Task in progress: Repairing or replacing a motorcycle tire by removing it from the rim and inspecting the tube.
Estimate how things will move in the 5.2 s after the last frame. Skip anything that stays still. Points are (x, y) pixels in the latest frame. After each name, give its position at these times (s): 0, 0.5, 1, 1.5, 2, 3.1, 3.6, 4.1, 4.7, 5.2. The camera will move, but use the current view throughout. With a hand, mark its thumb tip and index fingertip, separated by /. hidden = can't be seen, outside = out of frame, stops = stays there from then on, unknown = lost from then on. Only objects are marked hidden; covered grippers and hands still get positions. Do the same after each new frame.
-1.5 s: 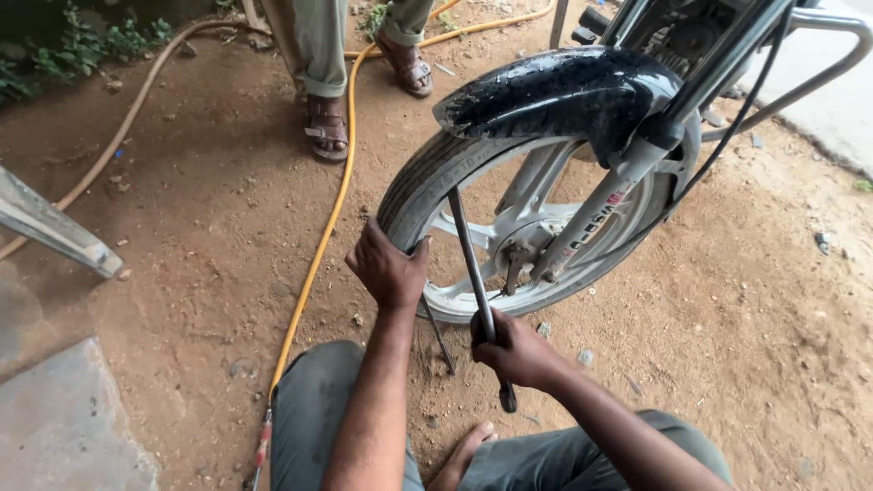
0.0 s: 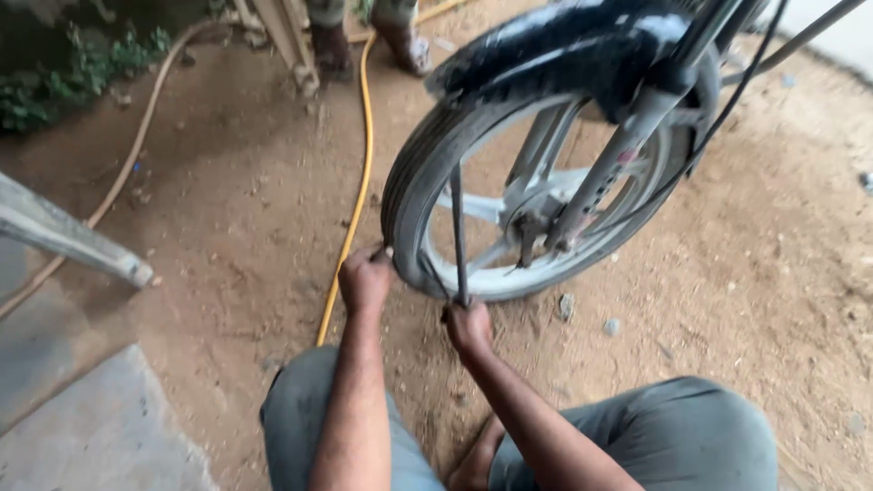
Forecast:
long metal tire lever: (460, 248) (445, 272) (679, 159) (642, 145) (609, 197) (570, 231) (649, 65) (506, 10) (508, 72) (536, 71)
thin metal rod with loop handle: (442, 286) (442, 286) (459, 297) (529, 272) (532, 271) (541, 289) stops
motorcycle front wheel with tire: (532, 205) (532, 205) (532, 205) (532, 205) (532, 205) (532, 205) (527, 204) (504, 193) (497, 192) (511, 203)
left hand: (386, 248)/(383, 245) (390, 256)/(385, 250) (459, 281)/(453, 288) (513, 295)/(510, 296) (525, 284)/(526, 285) (422, 221)/(412, 220) (454, 180)/(395, 134) (449, 172)/(418, 135) (446, 161)/(412, 135) (456, 174)/(408, 127)
right hand: (455, 307)/(456, 308) (406, 330)/(407, 330) (638, 169)/(607, 184) (631, 133)/(588, 156) (638, 137)/(610, 150) (555, 239)/(556, 227) (589, 117)/(613, 110) (476, 86)/(502, 83) (484, 111)/(513, 124) (505, 123)/(530, 122)

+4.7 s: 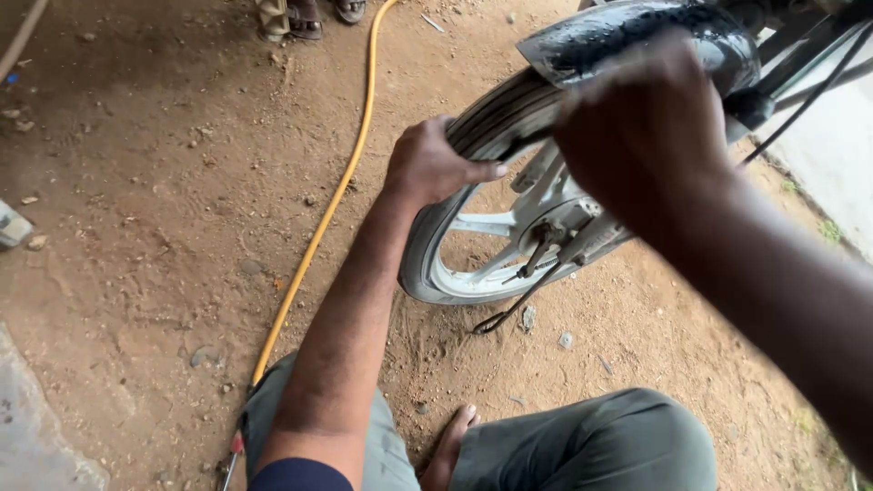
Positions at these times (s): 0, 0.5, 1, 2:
long metal tire lever: (634, 89) (688, 100) (643, 338) (580, 274)
motorcycle front wheel with tire: (546, 211) (556, 224) (573, 252) (604, 240)
left hand: (504, 171)/(453, 128) (512, 188)/(448, 116) (488, 239)/(453, 178) (480, 276)/(433, 204)
right hand: (587, 128)/(624, 152) (622, 151)/(660, 158) (668, 365)/(687, 371) (579, 285)/(585, 279)

